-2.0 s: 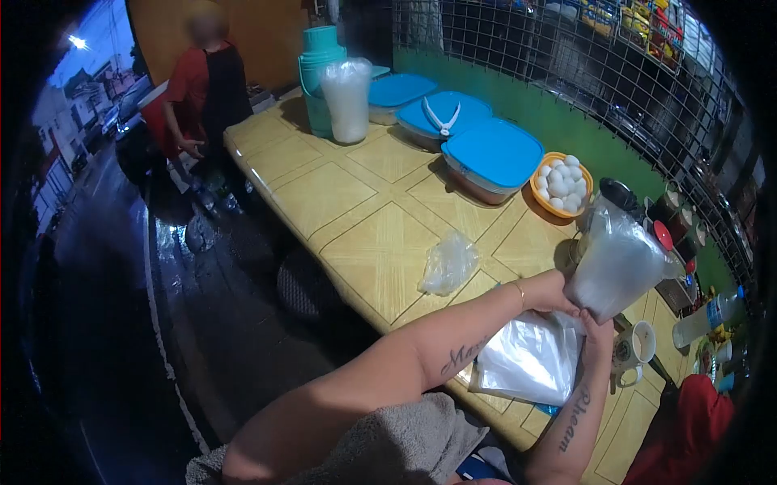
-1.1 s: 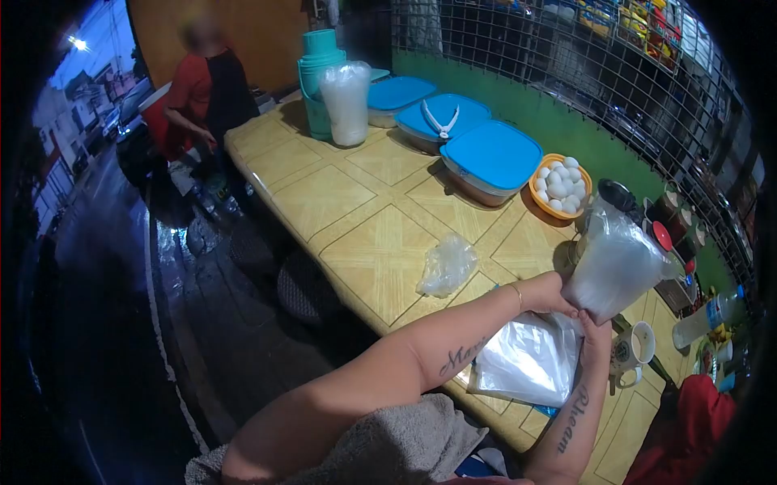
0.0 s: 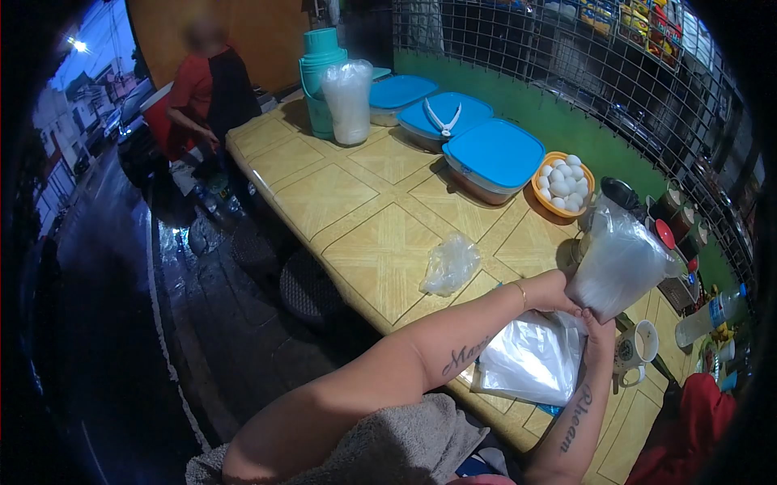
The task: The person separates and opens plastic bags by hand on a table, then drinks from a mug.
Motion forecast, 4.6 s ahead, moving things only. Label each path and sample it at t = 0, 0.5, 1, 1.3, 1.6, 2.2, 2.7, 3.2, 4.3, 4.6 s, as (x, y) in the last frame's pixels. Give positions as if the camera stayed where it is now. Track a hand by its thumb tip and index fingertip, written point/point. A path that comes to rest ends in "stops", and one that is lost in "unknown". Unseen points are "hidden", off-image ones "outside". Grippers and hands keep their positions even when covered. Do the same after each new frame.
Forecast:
left hand: (578, 317)/(579, 280) (572, 318)/(571, 284) (574, 317)/(569, 289) (577, 317)/(576, 292) (575, 317)/(572, 297) (578, 318)/(568, 298) (579, 320)/(565, 301) (584, 319)/(577, 294) (581, 316)/(572, 288) (580, 315)/(573, 289)
right hand: (586, 311)/(592, 296) (585, 311)/(593, 296) (585, 311)/(592, 296) (594, 306)/(615, 290) (590, 305)/(618, 296) (390, 376)/(409, 329) (405, 366)/(428, 314) (452, 335)/(495, 297) (638, 370)/(634, 373) (635, 367)/(623, 375)

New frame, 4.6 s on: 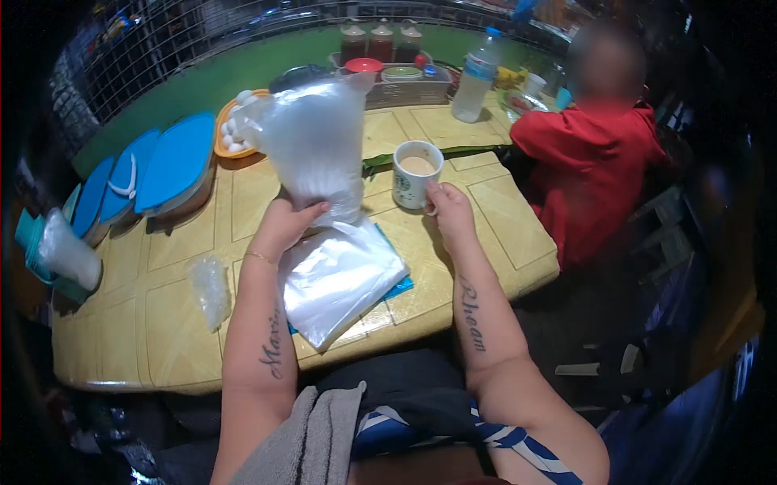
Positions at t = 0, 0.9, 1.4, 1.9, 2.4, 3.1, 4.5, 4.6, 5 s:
thin drink stirrer: hidden (417, 159) (432, 165) (426, 163) (415, 165) (402, 165) stops
clear plastic bag: (340, 279) (340, 279) (340, 279) (340, 279) (340, 279) (333, 281) (341, 269) (342, 267) (337, 259)
left hand: (328, 206)/(307, 192) (329, 207)/(305, 194) (329, 205)/(308, 198) (327, 207)/(307, 201) (327, 206)/(308, 199) (260, 168)/(257, 167) (346, 208)/(336, 196) (349, 207)/(339, 194) (322, 216)/(329, 201)
right hand: (431, 182)/(429, 197) (428, 143)/(432, 140) (443, 146)/(444, 139) (435, 153)/(436, 146) (421, 152)/(423, 148) (349, 230)/(351, 221) (350, 209)/(347, 202) (348, 214)/(345, 209) (347, 226)/(365, 223)

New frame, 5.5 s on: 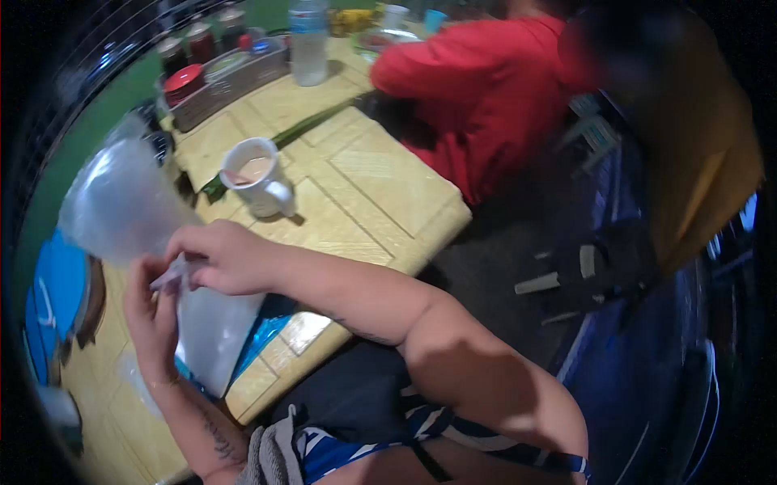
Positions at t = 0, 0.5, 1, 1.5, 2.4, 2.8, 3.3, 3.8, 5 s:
upright container covered in layered plastic bags: (125, 201) (125, 201) (125, 201) (125, 201) (125, 201) (125, 201) (125, 201) (152, 212) (106, 224)
clear plastic bag: (214, 325) (204, 319) (181, 327) (167, 350) (127, 318) (68, 194) (131, 207) (152, 202) (104, 221)
clear plastic bag: hidden hidden hidden hidden hidden (218, 332) (218, 332) (218, 332) (200, 323)
left hand: (170, 283)/(163, 267) (164, 286)/(160, 284) (180, 295)/(169, 289) (113, 293)/(116, 293) (69, 322)/(64, 292) unknown
right hand: (192, 285)/(178, 257) (190, 275)/(183, 259) (185, 263)/(193, 258) (190, 284)/(180, 258) (118, 145)/(98, 132) (118, 69)/(100, 76) (193, 170)/(184, 171) (201, 218)/(186, 203) (174, 255)/(180, 253)

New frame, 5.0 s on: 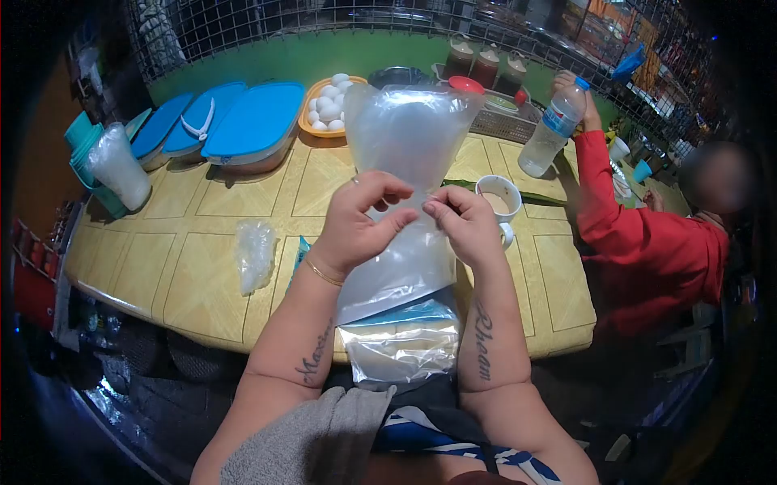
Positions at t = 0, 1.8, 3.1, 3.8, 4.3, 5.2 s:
upright container covered in layered plastic bags: (409, 139) (409, 139) (395, 156) (394, 132) stops
clear plastic bag: (396, 267) (387, 115) (395, 150) (395, 128) stops
clear plastic bag: hidden (383, 286) (383, 286) (376, 284) (384, 248) (396, 242)
left hand: (409, 213)/(406, 191) (316, 95)/(339, 72) (363, 201)/(370, 191) (351, 175)/(347, 177) (391, 209)/(386, 202) (390, 191)/(391, 193)
right hand: (426, 208)/(428, 211) (493, 83)/(492, 57) (431, 201)/(425, 193) (402, 263)/(406, 256) (412, 221)/(418, 212) (417, 218)/(427, 203)

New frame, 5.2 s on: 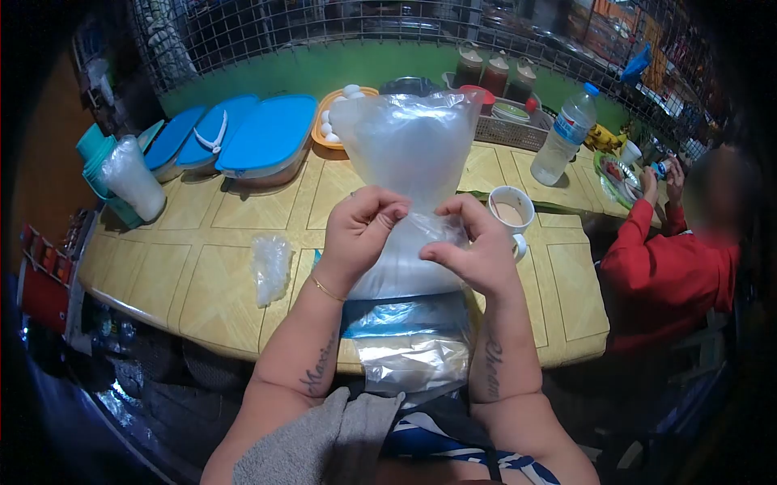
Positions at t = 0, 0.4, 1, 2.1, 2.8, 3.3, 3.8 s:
clear plastic bag: (409, 257) (409, 251) (408, 258) (405, 267) (416, 262) (417, 250) (421, 142)
left hand: (403, 208)/(404, 209) (390, 202)/(391, 205) (401, 210)/(398, 217) (418, 225)/(424, 227) (391, 209)/(406, 226) (352, 225)/(374, 198) (363, 102)/(361, 91)
right hand: (430, 234)/(439, 219) (459, 209)/(460, 206) (444, 212)/(446, 215) (488, 214)/(470, 230) (519, 203)/(498, 212) (511, 191)/(493, 177) (519, 82)/(500, 52)

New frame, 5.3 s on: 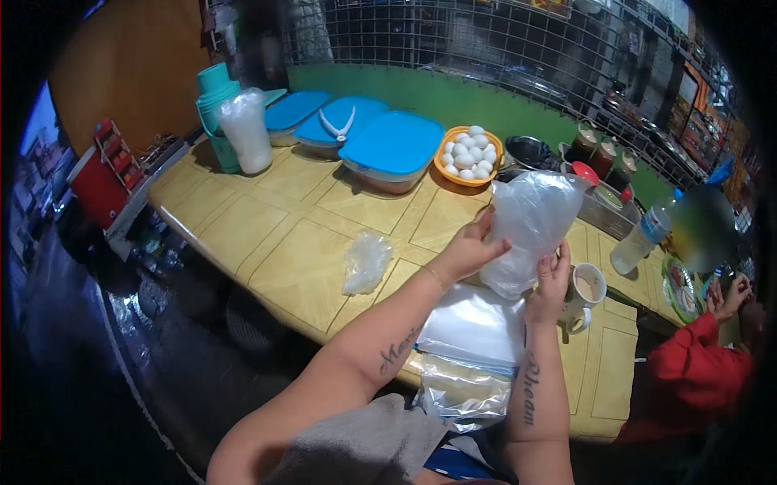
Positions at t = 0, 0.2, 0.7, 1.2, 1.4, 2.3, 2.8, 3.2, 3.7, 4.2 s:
left hand: (511, 239)/(504, 207) (513, 227)/(511, 203) (505, 247)/(495, 216) (507, 245)/(492, 229) stops
right hand: (547, 256)/(560, 238) (537, 258)/(558, 239) (523, 261)/(528, 256) stops

